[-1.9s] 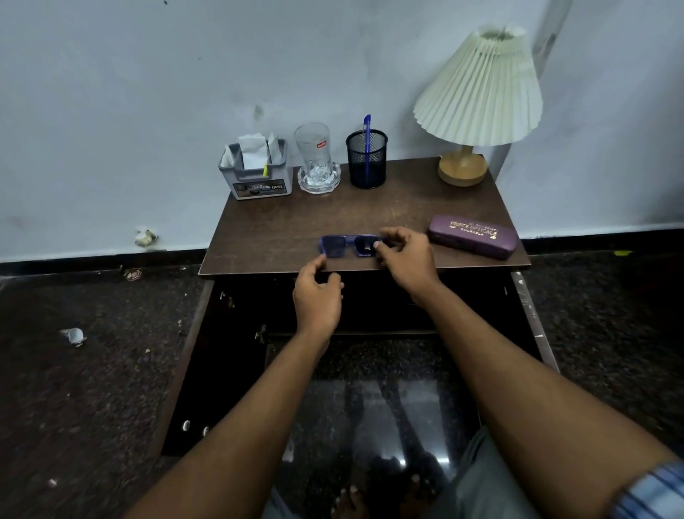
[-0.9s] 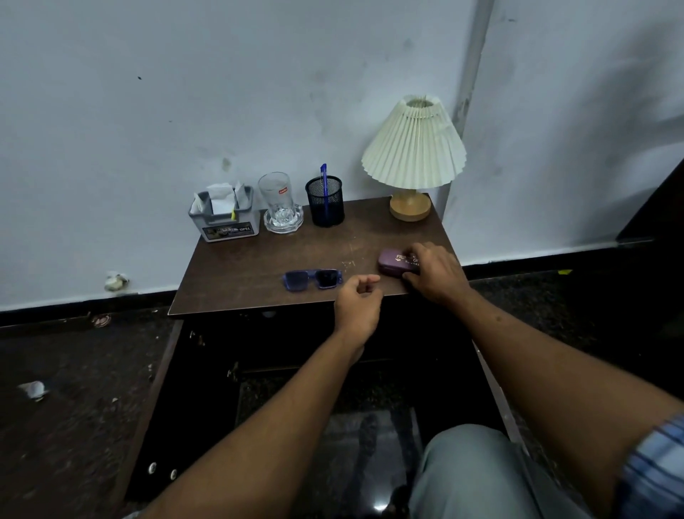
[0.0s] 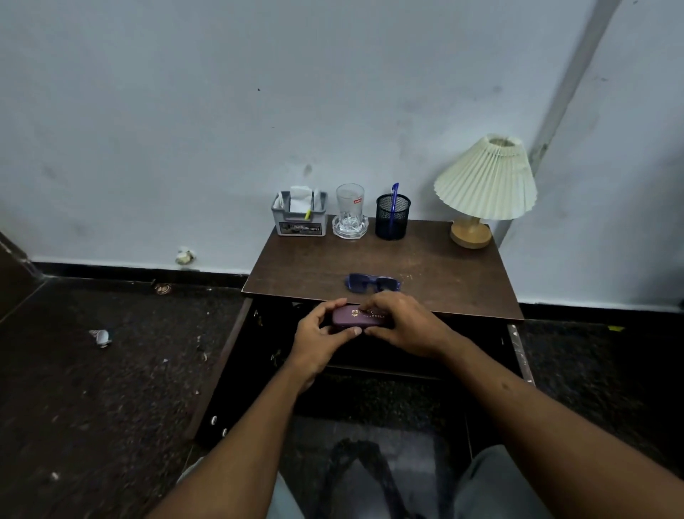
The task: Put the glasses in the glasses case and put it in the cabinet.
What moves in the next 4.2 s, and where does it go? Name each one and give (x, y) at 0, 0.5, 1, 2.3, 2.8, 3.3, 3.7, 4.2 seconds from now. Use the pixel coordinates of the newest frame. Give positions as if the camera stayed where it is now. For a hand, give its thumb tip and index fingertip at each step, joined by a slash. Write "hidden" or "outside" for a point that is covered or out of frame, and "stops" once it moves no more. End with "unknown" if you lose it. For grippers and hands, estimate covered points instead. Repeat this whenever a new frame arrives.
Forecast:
blue sunglasses: (373, 284) (373, 284) (371, 282) (360, 315) (358, 321) (362, 317) hidden hidden
purple glasses case: (364, 317) (369, 320) (366, 320) (358, 304) (361, 306) (364, 305) (368, 315) (367, 327)
left hand: (360, 333)/(348, 303) (360, 340)/(339, 288) (356, 342)/(338, 291) (349, 332)/(325, 282) (350, 336)/(331, 285) (350, 331)/(333, 283) (353, 329)/(341, 303) (345, 320)/(346, 317)
right hand: (367, 331)/(363, 307) (368, 297)/(371, 295) (379, 282)/(379, 271) (364, 314)/(367, 305) (362, 322)/(365, 309) (403, 287)/(407, 288) (394, 295)/(388, 305) (386, 312)/(386, 309)

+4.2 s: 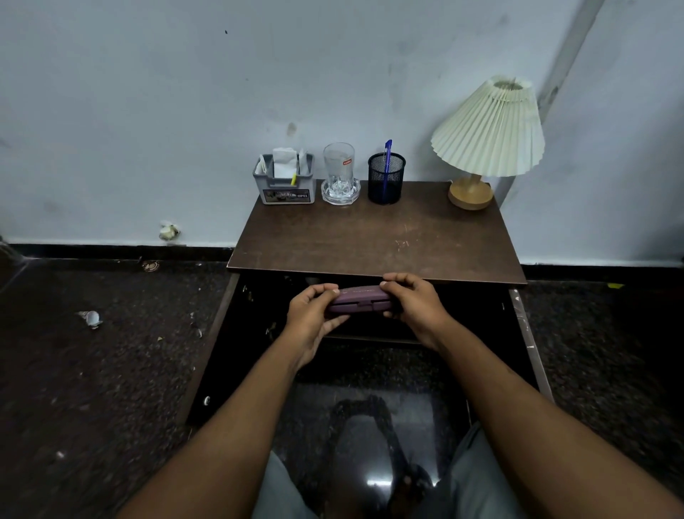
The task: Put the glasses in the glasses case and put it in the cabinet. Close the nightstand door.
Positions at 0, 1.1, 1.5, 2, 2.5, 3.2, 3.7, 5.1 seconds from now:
purple glasses case: (361, 300) (369, 306) (401, 340) (426, 323) (432, 295) stops
dark brown cabinet door: (230, 345) (230, 345) (230, 345) (230, 345) (230, 345) (230, 345) (230, 345) (265, 354)
dark brown cabinet door: (509, 348) (509, 348) (509, 348) (509, 348) (509, 348) (509, 348) (509, 348) (482, 416)
left hand: (338, 293)/(339, 290) (338, 302)/(338, 296) (364, 334)/(364, 328) (391, 328)/(389, 321) (404, 305)/(404, 305) (385, 327)/(389, 322) (303, 340)/(313, 339) (252, 399)/(258, 410)
right hand: (381, 283)/(381, 280) (388, 295)/(391, 297) (422, 333)/(424, 325) (437, 321)/(446, 320) (444, 297)/(448, 299) (444, 300)/(454, 306) (448, 334)/(446, 336) (477, 428)/(472, 440)

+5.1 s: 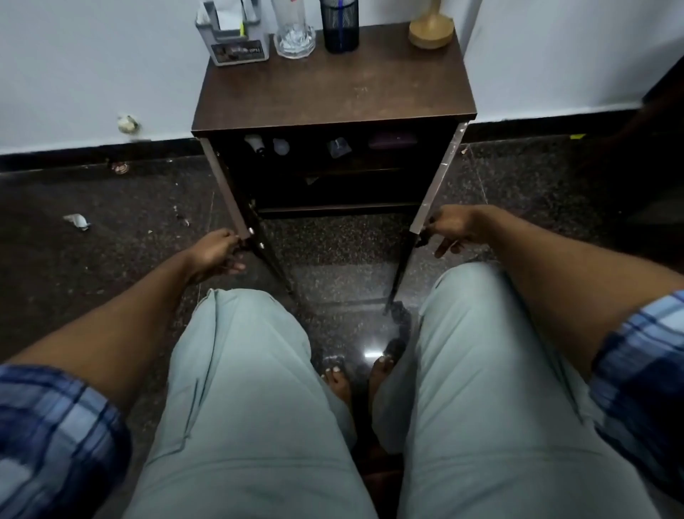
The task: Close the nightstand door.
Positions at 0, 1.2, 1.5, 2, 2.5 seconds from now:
dark brown cabinet door: (248, 219) (280, 184) (279, 185) (280, 182) (277, 180)
dark brown cabinet door: (425, 214) (401, 168) stops
left hand: (238, 238)/(245, 246) (315, 164)/(315, 170) (317, 153)/(317, 161) (318, 146)/(315, 153) (320, 154)/(317, 151)
right hand: (426, 236)/(422, 246) (352, 160)/(350, 174) (349, 150)/(350, 164) (348, 145)/(352, 161) (344, 156)/(350, 153)

